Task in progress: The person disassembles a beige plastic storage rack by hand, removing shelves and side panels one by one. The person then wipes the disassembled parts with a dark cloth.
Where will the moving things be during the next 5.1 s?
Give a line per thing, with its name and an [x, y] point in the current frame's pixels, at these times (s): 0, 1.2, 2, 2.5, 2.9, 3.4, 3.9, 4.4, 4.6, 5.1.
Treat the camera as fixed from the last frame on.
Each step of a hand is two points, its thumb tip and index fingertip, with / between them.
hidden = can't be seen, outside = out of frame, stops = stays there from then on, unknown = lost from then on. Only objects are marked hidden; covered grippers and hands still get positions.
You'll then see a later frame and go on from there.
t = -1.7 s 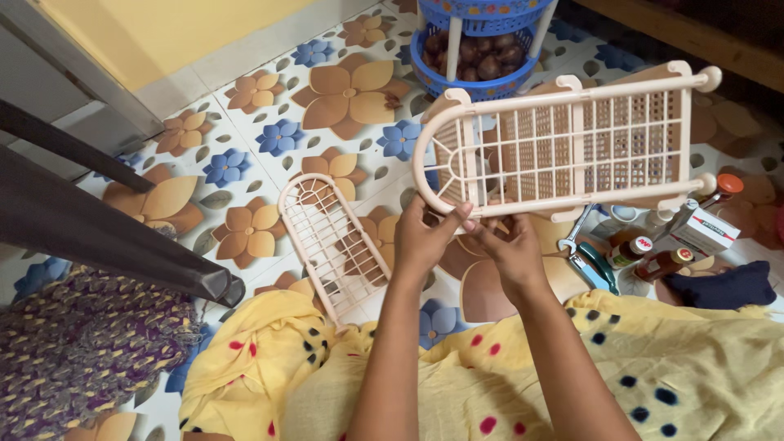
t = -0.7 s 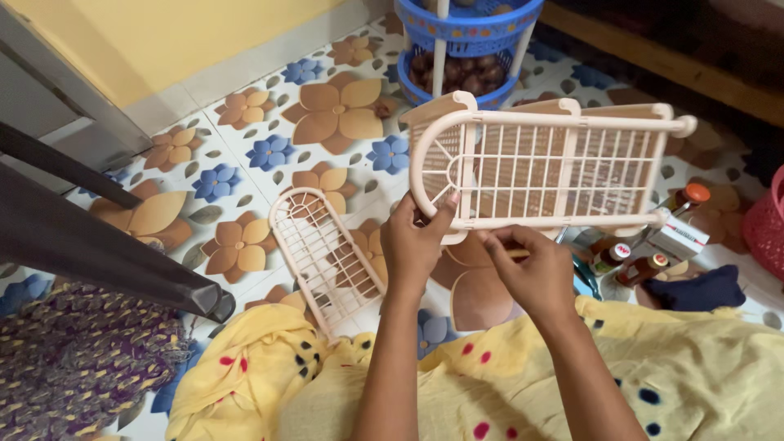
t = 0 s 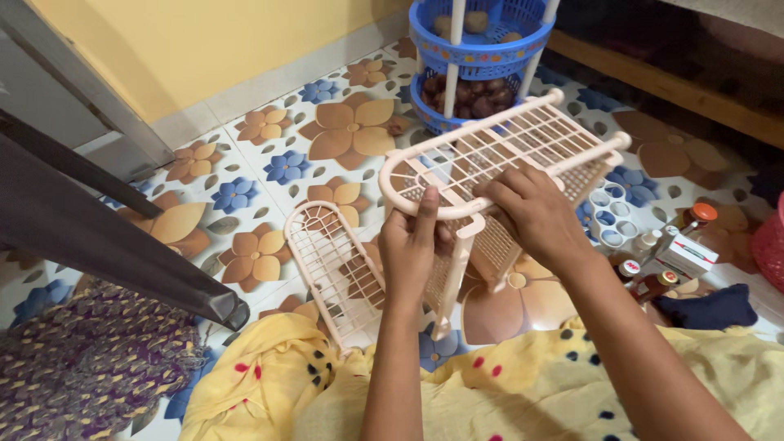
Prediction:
beige arched grid side panel: [500, 157] [525, 166] [535, 196] [553, 207] [496, 217] [507, 187] [508, 191] [531, 199] [529, 216] [529, 242]
beige perforated shelf tray: [435, 251] [435, 171] [439, 185] [455, 181] [384, 139] [408, 162] [401, 172] [433, 188] [441, 187] [440, 193]
beige perforated shelf tray: [496, 218] [513, 172] [521, 187] [538, 187] [480, 206] [498, 188] [499, 190] [520, 189] [522, 192] [515, 200]
beige perforated shelf tray: [566, 184] [593, 173] [607, 192] [623, 195] [567, 195] [580, 181] [581, 178] [604, 186] [602, 195] [596, 208]
left hand: [431, 191]/[443, 213] [459, 230]/[448, 208] [433, 236]/[428, 222] [443, 240]/[436, 229] [397, 226]/[390, 217] [404, 231]/[392, 220] [409, 232]/[409, 226] [405, 228]/[414, 238] [386, 218]/[395, 231] [416, 204]/[416, 215]
right hand: [489, 210]/[482, 190] [473, 226]/[479, 211] [456, 242]/[459, 232] [451, 247]/[467, 237] [423, 283]/[439, 269] [432, 251]/[454, 242] [444, 267]/[458, 254] [460, 249]/[467, 243] [461, 261]/[466, 255] [478, 271]/[469, 263]

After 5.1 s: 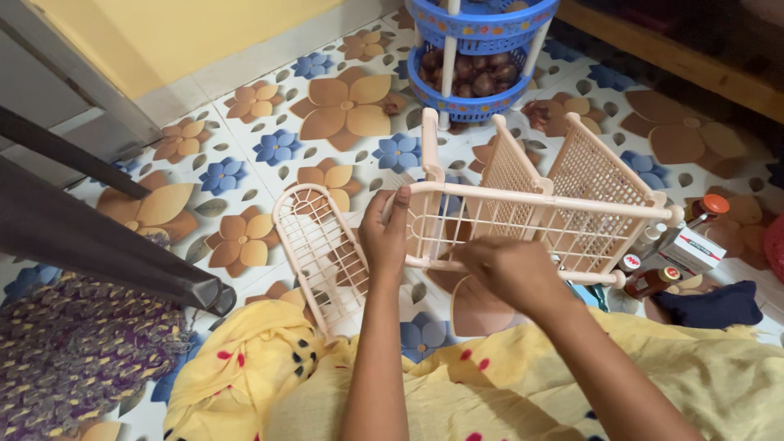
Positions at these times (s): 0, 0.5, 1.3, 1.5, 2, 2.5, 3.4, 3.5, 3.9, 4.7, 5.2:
beige arched grid side panel: [521, 230] [510, 254] [503, 250] [502, 252] [495, 249] [488, 251] [487, 250] [487, 250] [487, 249] [487, 247] [479, 239]
beige perforated shelf tray: [429, 178] [429, 179] [425, 153] [412, 185] stops
beige perforated shelf tray: [507, 186] [504, 181] [498, 177] [495, 178] [492, 171] [487, 175] [497, 172] [497, 173] [499, 171] [503, 170] [466, 150]
beige perforated shelf tray: [593, 196] [579, 197] [575, 182] [572, 181] [569, 179] [564, 176] [577, 176] [577, 178] [578, 179] [579, 177] [579, 155]
left hand: [404, 189]/[405, 201] [414, 202]/[415, 215] [402, 214]/[409, 232] [401, 218]/[406, 237] [389, 217]/[397, 237] [424, 211]/[421, 219] [462, 221]/[460, 227] [461, 221]/[461, 225] [461, 219]/[460, 224] [462, 217]/[455, 227] [460, 230]/[451, 242]
right hand: [466, 260]/[458, 251] [444, 207]/[460, 223] [444, 205]/[461, 233] [442, 210]/[457, 235] [454, 230]/[451, 224] [504, 239]/[523, 231] [504, 230]/[510, 232] [503, 228]/[509, 233] stops

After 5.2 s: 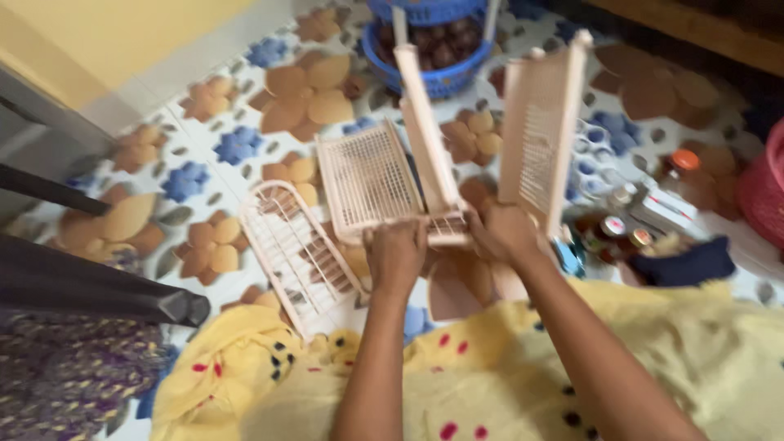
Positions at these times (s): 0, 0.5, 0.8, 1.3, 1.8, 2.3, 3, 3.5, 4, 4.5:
beige arched grid side panel: [448, 228] [445, 230] [449, 229] [447, 238] [428, 267] [443, 228] [423, 194] [410, 212] [417, 262] [411, 255]
beige perforated shelf tray: [426, 137] [449, 137] [450, 151] [443, 182] [440, 229] [463, 220] [443, 189] [437, 184] [426, 173] [431, 171]
beige perforated shelf tray: [541, 132] [536, 134] [522, 140] [526, 164] [525, 206] [558, 211] [552, 208] [544, 215] [513, 175] [515, 185]
left hand: [426, 221]/[420, 233] [426, 220]/[417, 231] [431, 231]/[421, 220] [431, 214]/[411, 213] [380, 191]/[382, 204] [457, 219]/[428, 203] [458, 223]/[436, 231] [483, 226]/[443, 195] [485, 259]/[472, 249] [483, 260]/[466, 249]
right hand: [473, 209]/[479, 221] [465, 224]/[473, 226] [464, 224]/[477, 208] [507, 237]/[518, 223] [500, 311]/[503, 265] [509, 285]/[514, 241] [572, 197]/[599, 167] [573, 175]/[571, 188] [517, 240]/[531, 249] [511, 239]/[517, 244]

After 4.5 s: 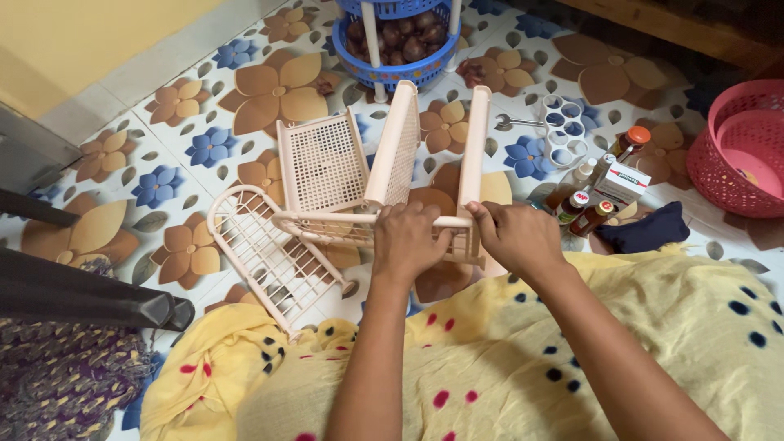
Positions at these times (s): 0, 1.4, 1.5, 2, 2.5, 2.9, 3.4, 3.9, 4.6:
beige arched grid side panel: [382, 232] [434, 232] [438, 236] [425, 244] [425, 248] [427, 250] [432, 257] stops
beige perforated shelf tray: [394, 149] [431, 197] [431, 198] [446, 184] [441, 169] [443, 174] stops
beige perforated shelf tray: [473, 157] [406, 121] [403, 130] [382, 151] [376, 150] [377, 153] [376, 153] [372, 158] [356, 172]
left hand: [449, 230]/[433, 221] [361, 176]/[391, 189] [356, 180]/[383, 206] [339, 159]/[321, 165] [354, 171]/[350, 192] [370, 178]/[354, 193] [375, 174]/[364, 185] [388, 183]/[365, 185] [394, 183]/[370, 181]
right hand: [473, 207]/[479, 213] [486, 176]/[472, 179] [469, 162]/[453, 175] [405, 186]/[418, 196] [388, 177]/[399, 198] [391, 161]/[399, 205] [398, 159]/[402, 203] [399, 157]/[401, 204] [404, 154]/[407, 200]

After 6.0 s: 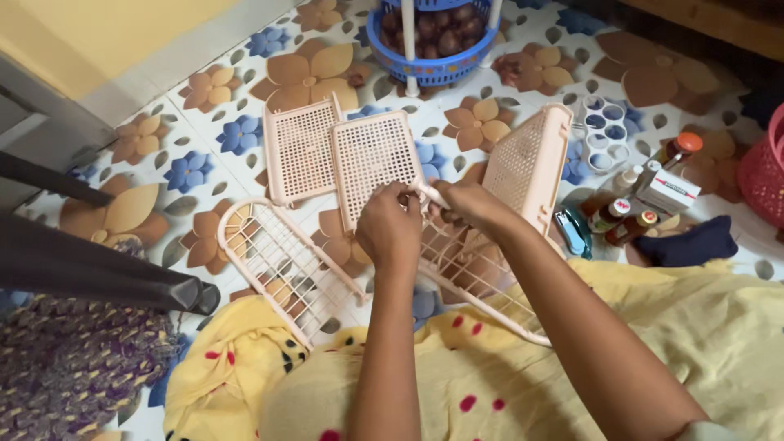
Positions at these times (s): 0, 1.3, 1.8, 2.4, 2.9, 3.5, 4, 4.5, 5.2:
beige arched grid side panel: [484, 267] [490, 267] [498, 257] [488, 258] [491, 259] [491, 262] [478, 259] [419, 170] [288, 249]
beige perforated shelf tray: [524, 174] [512, 179] [509, 163] [494, 155] [490, 156] [496, 134] stops
left hand: [411, 200]/[406, 198] [395, 189]/[397, 199] [453, 202]/[425, 199] [478, 236]/[480, 225] [481, 232]/[479, 229] [480, 239]/[476, 235] [478, 242]/[465, 236] [388, 193]/[386, 205] [272, 242]/[256, 272]
right hand: [435, 190]/[436, 220] [498, 245]/[516, 253] [517, 225]/[527, 252] [493, 224]/[509, 247] [497, 220]/[505, 242] [496, 212]/[506, 239] [521, 225]/[530, 215] [496, 228]/[508, 208] [351, 273]/[352, 254]

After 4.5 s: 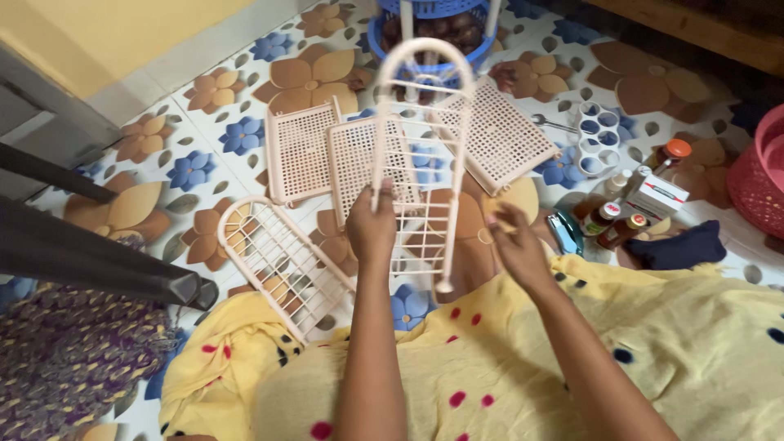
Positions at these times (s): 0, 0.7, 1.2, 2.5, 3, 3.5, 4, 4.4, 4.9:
beige arched grid side panel: [419, 165] [288, 242] [288, 249] stops
beige perforated shelf tray: [371, 167] [371, 167] [371, 167] [423, 145] [410, 165] [404, 145] [444, 141] stops
dark navy cloth: [677, 249] [677, 249] [677, 249] [677, 249] [677, 249] [677, 249] [677, 249] [677, 249] [661, 248]
left hand: [387, 186]/[385, 198] [273, 233]/[257, 262] [332, 200]/[319, 207] [331, 193]/[330, 196] [389, 201]/[383, 209] [391, 192]/[389, 195] [457, 195]/[457, 198] [588, 222]/[585, 225] [663, 205]/[661, 206]
right hand: [493, 222]/[506, 203] [350, 265]/[352, 247] [379, 258]/[376, 255] [440, 196]/[446, 182] [416, 208]/[410, 228] [466, 223]/[457, 227] [639, 231]/[627, 229] [773, 238]/[780, 237] [699, 256]/[740, 230]

